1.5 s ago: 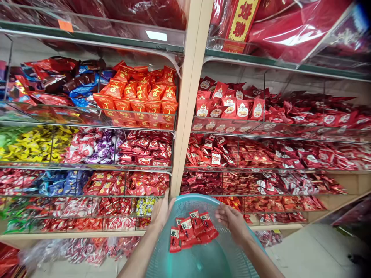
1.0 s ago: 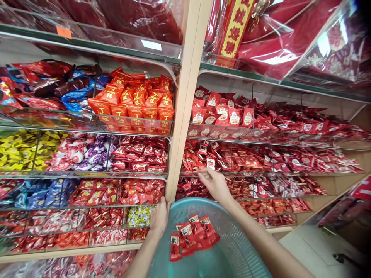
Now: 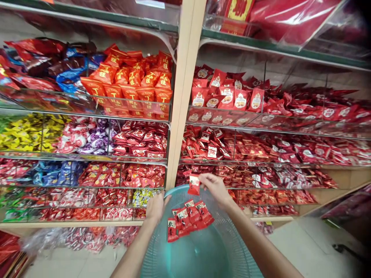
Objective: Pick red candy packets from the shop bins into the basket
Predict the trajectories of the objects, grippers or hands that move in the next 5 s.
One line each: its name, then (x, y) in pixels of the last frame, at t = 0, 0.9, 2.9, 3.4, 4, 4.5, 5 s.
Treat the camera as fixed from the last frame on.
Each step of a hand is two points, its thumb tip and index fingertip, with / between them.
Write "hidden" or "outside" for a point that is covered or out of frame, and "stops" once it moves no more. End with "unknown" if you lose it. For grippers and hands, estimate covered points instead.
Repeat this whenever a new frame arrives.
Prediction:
red candy packet with white label: (194, 185) (202, 208) (184, 203) (186, 210) hidden hidden hidden
right hand: (200, 177)/(198, 180) (200, 199)/(202, 203) (191, 198)/(195, 201) (188, 208)/(192, 209) (193, 232)/(194, 227) (188, 242)/(189, 237) (186, 194)/(190, 199)

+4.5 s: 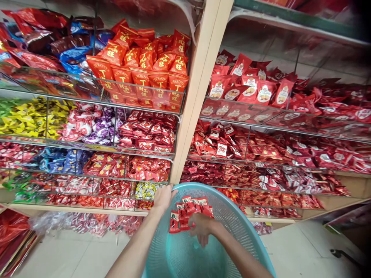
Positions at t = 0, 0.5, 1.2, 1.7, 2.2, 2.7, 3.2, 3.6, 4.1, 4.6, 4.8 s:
teal plastic basket: (207, 239) (202, 232) (206, 229) (204, 240) (207, 240) (208, 241) (204, 236) (204, 235) (203, 236) (207, 237) (207, 236)
red candy packet with white label: hidden hidden (208, 142) (191, 196) (181, 209) (173, 220) (174, 217) (174, 217) (174, 217) hidden hidden
red candy packet with white label: hidden hidden hidden hidden hidden hidden hidden (198, 140) (204, 149) (182, 203) (179, 203)
right hand: (191, 238)/(192, 233) (194, 191)/(197, 196) (210, 143)/(210, 147) (193, 183)/(193, 187) unknown

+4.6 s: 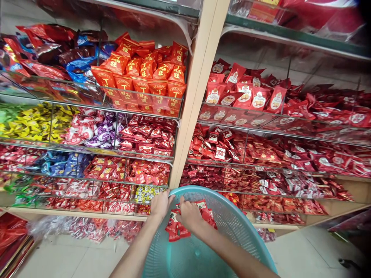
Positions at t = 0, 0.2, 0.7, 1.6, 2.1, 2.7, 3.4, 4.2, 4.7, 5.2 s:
red candy packet with white label: hidden hidden hidden (207, 147) (209, 141) (195, 204) (195, 208) hidden hidden hidden
right hand: (182, 214)/(181, 203) (179, 213)/(178, 205) (181, 198)/(186, 193) (206, 154)/(208, 152) (212, 141)/(211, 144) (194, 193)/(198, 196) (198, 196)/(199, 198) (190, 154)/(195, 150) (187, 160)/(191, 154) (193, 155)/(198, 154)

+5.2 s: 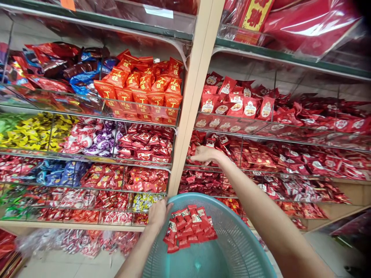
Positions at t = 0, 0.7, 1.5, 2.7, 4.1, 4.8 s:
teal plastic basket: (206, 247) (200, 252) (202, 239) (204, 227) (206, 229) (207, 230)
red candy packet with white label: (194, 154) (197, 208) (195, 215) hidden hidden hidden
right hand: (191, 161)/(196, 160) (198, 204)/(202, 203) (199, 208)/(200, 204) unknown

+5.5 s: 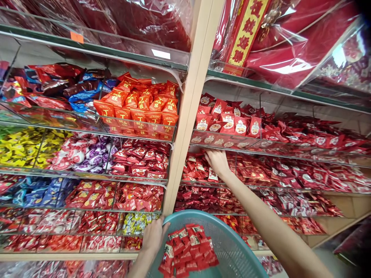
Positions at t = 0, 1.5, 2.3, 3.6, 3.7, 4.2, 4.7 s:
teal plastic basket: (206, 256) (206, 270) outside (204, 273) (206, 272) (204, 273) outside
red candy packet with white label: hidden (205, 164) (186, 228) (183, 233) (183, 233) (183, 233) hidden
red candy packet with white label: hidden hidden hidden (199, 172) (197, 174) (195, 180) (185, 233)
left hand: (168, 222)/(165, 221) (169, 223)/(165, 221) (168, 223)/(165, 222) (166, 224)/(162, 225) (166, 224)/(162, 225) (166, 224)/(163, 223) (162, 229)/(165, 224)
right hand: (208, 154)/(205, 150) (203, 165)/(202, 166) (190, 215)/(190, 219) (199, 172)/(196, 170) (197, 173)/(196, 172) (205, 181)/(205, 183) (191, 226)/(193, 233)

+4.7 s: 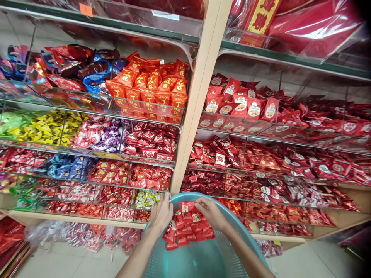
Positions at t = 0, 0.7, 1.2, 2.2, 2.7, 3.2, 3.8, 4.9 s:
teal plastic basket: (204, 247) (204, 248) (203, 247) (205, 258) (206, 257) (204, 252) stops
red candy packet with white label: (189, 208) (185, 208) (196, 211) outside (171, 268) (167, 265) stops
left hand: (169, 204)/(171, 199) (175, 208)/(176, 209) (180, 208)/(178, 202) (175, 206)/(174, 201) (176, 206)/(175, 201) (175, 206)/(175, 201) (174, 207)/(173, 205) (173, 205)/(173, 206)
right hand: (195, 203)/(197, 208) (190, 205)/(188, 210) (198, 199)/(197, 203) outside/(190, 275) outside (175, 276)/outside (202, 163)/(200, 162) (213, 164)/(213, 169)

